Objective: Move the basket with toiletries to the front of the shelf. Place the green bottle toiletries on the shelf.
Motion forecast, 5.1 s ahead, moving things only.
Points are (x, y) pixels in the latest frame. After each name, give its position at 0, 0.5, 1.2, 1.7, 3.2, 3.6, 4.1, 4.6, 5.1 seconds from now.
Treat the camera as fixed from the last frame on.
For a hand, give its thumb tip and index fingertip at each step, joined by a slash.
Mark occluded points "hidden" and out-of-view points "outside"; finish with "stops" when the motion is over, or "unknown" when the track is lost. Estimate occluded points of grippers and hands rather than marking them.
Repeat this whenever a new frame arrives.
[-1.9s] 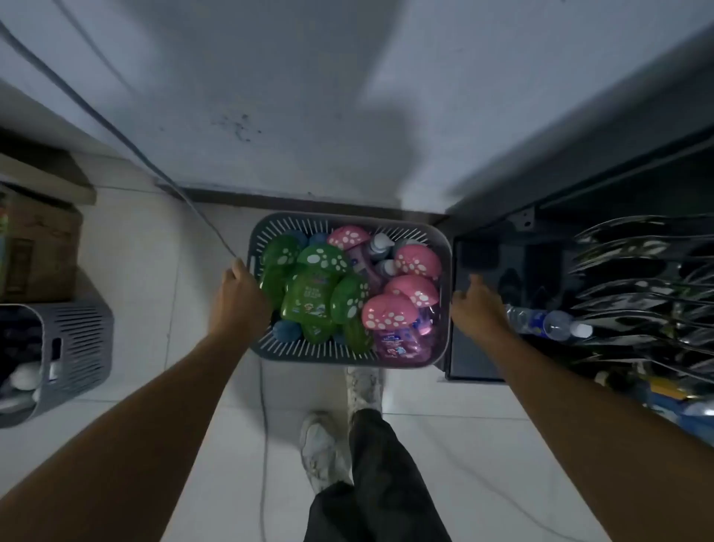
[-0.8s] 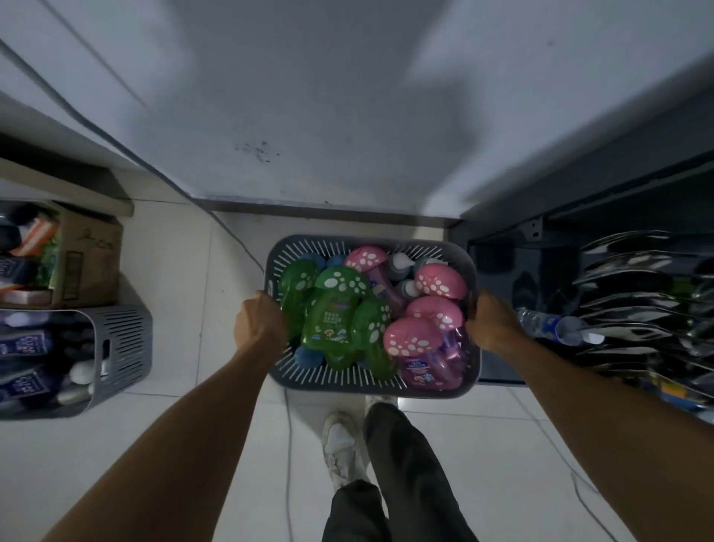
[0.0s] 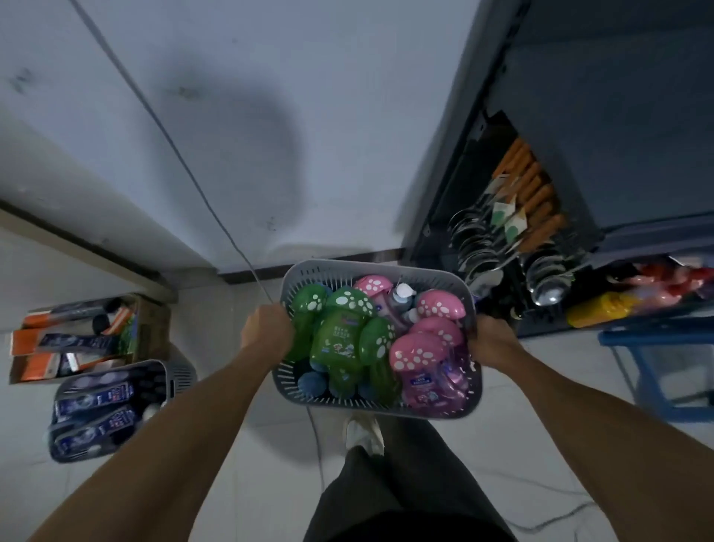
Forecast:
gray plastic basket: (378, 340) (494, 403) outside outside outside outside outside stops
green mushroom-cap bottle: (343, 329) (343, 329) (343, 329) (343, 329) (343, 329) (343, 329) (343, 329) outside outside
green mushroom-cap bottle: (379, 354) (379, 354) (379, 354) (379, 354) (379, 354) (379, 354) (379, 354) outside outside
left hand: (280, 321)/(280, 329) (398, 363)/(386, 368) (697, 381)/(675, 372) outside outside outside outside outside outside
right hand: (471, 339)/(468, 342) (612, 435)/(611, 439) outside outside outside outside outside outside outside

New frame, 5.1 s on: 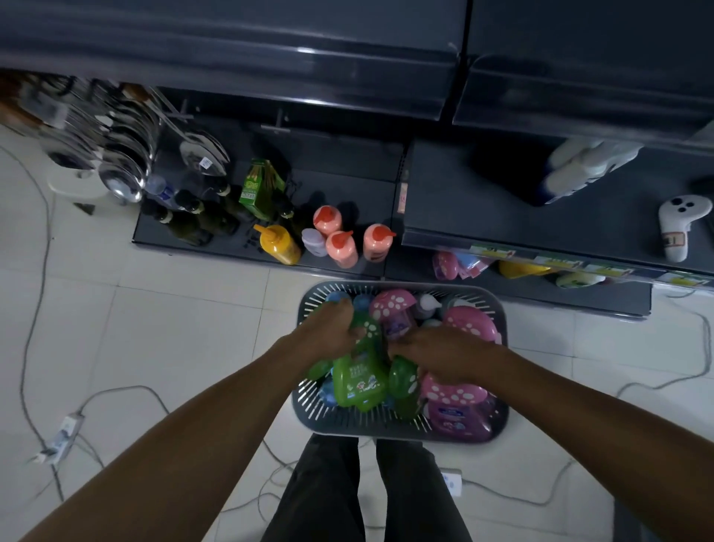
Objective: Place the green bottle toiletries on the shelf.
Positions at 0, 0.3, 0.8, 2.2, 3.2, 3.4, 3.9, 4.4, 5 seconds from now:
green mushroom-cap bottle: (360, 371) (348, 329) (364, 251) outside outside outside outside outside outside
green mushroom-cap bottle: (404, 380) (391, 377) (440, 291) outside outside outside outside outside outside
left hand: (360, 327)/(346, 315) (349, 303)/(339, 286) (377, 222)/(373, 175) outside outside outside outside outside (367, 18)/outside
right hand: (425, 355)/(393, 349) (418, 367)/(392, 342) (457, 301)/(454, 247) outside outside outside outside unknown

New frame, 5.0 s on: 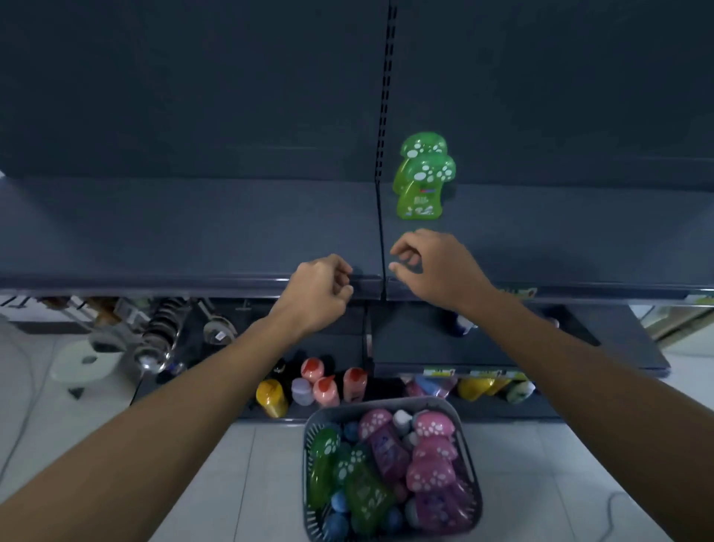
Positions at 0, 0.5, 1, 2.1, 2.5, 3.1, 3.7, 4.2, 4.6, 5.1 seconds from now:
green mushroom-cap bottle: (322, 465) (322, 465) (323, 484) (315, 424) (322, 372) (401, 310) (438, 241) (434, 240) stops
green mushroom-cap bottle: (363, 486) (363, 486) (361, 497) (364, 421) (381, 354) (443, 256) (455, 190) (447, 188) (446, 188) (441, 188)
left hand: (347, 285)/(349, 272) (318, 430)/(316, 427) (325, 437)/(319, 417) (319, 404)/(305, 394) (331, 356)/(326, 324) (411, 298)/(407, 259) (450, 230)/(447, 196) (449, 226)/(449, 194) stops
right hand: (393, 266)/(396, 257) (365, 422)/(363, 410) (348, 467)/(340, 451) (361, 407)/(359, 382) (380, 340)/(382, 309) (441, 244)/(442, 208) (451, 204)/(448, 173) (443, 205)/(447, 180) stops

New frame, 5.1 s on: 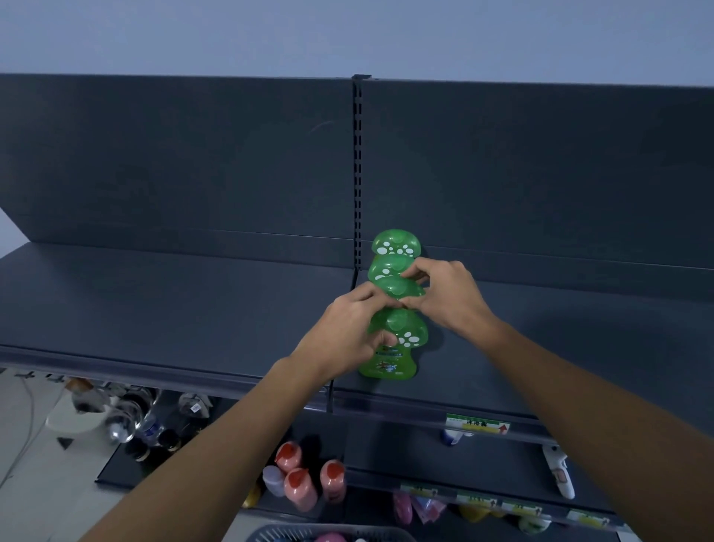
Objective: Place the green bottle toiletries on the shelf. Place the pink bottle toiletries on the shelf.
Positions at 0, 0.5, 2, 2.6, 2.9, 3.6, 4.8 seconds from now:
pink mushroom-cap bottle: (330, 538) (330, 538) outside outside outside (315, 513) (482, 339)
pink mushroom-cap bottle: hidden hidden outside outside outside outside (508, 282)
left hand: (395, 336)/(399, 303) (393, 334)/(399, 300) outside/(310, 534) outside outside (316, 509)/(328, 467) (499, 334)/(503, 294)
right hand: (399, 304)/(404, 281) (397, 303)/(403, 279) outside outside outside outside/(371, 496) (492, 284)/(489, 259)

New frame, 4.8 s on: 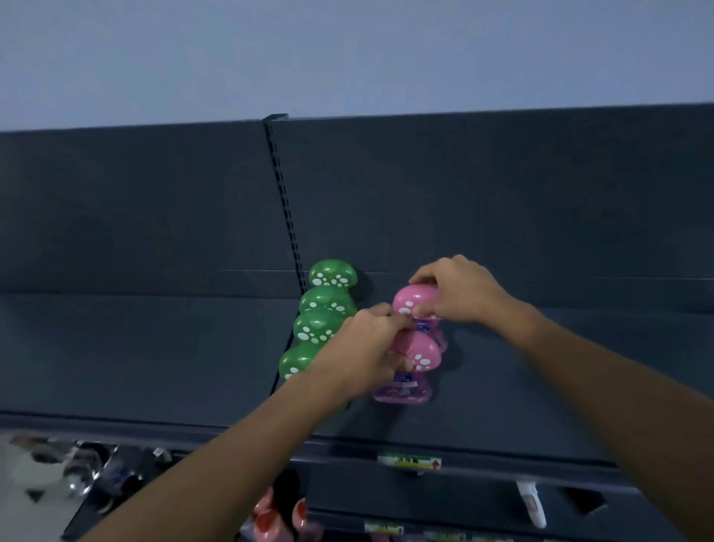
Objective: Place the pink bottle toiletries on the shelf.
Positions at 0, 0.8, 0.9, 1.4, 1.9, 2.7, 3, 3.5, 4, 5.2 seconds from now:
pink mushroom-cap bottle: (409, 367) (396, 325) (397, 324) (393, 319) (389, 314) (385, 307) stops
pink mushroom-cap bottle: (419, 310) (393, 280) stops
left hand: (412, 364)/(416, 322) (392, 312)/(404, 281) (394, 312)/(404, 279) (383, 304)/(392, 273) (372, 303)/(366, 284) outside outside outside outside outside/(283, 509)
right hand: (412, 311)/(410, 285) (395, 281)/(393, 265) (393, 280)/(390, 265) (390, 273)/(385, 254) (401, 283)/(395, 266) outside/(335, 537) outside outside outside outside/(335, 483)

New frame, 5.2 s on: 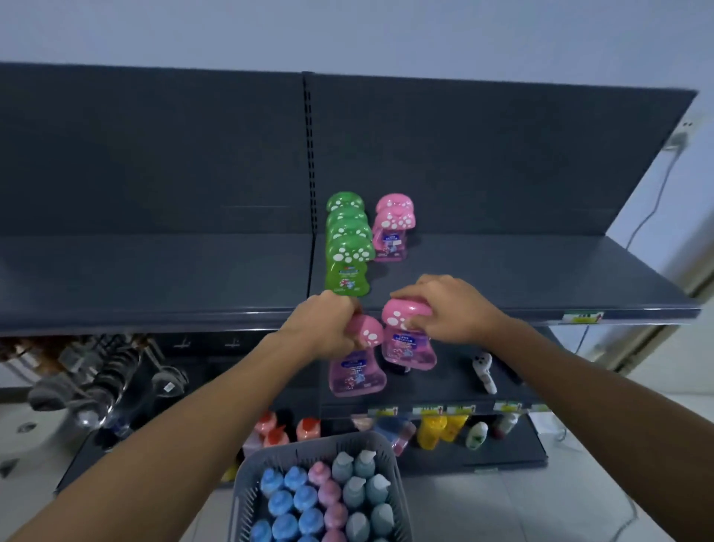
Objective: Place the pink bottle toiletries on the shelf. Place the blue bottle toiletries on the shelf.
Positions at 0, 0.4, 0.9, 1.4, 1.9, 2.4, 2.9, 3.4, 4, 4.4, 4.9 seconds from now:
pink mushroom-cap bottle: (359, 356) (391, 307) (420, 264) (416, 258) (417, 257) (416, 257) (408, 257) (408, 257) hidden hidden hidden
pink mushroom-cap bottle: (408, 333) (429, 270) (425, 224) (416, 225) (415, 221) (415, 221) (395, 224) (395, 224) hidden hidden hidden
left hand: (361, 342)/(356, 317) (389, 290)/(380, 270) (417, 255)/(405, 232) (418, 251)/(406, 229) (421, 251)/(411, 224) (422, 252)/(410, 226) (379, 249)/(370, 229) (288, 325)/(286, 311) (271, 470)/(276, 458) (276, 492)/(278, 481) (270, 488)/(270, 489)
right hand: (409, 320)/(392, 293) (426, 262)/(413, 233) (417, 234)/(414, 212) (413, 233)/(405, 216) (410, 231)/(404, 214) (411, 227)/(406, 209) (398, 225)/(390, 213) (325, 313)/(323, 299) (300, 464)/(300, 453) (306, 492)/(301, 477) (303, 490)/(299, 476)

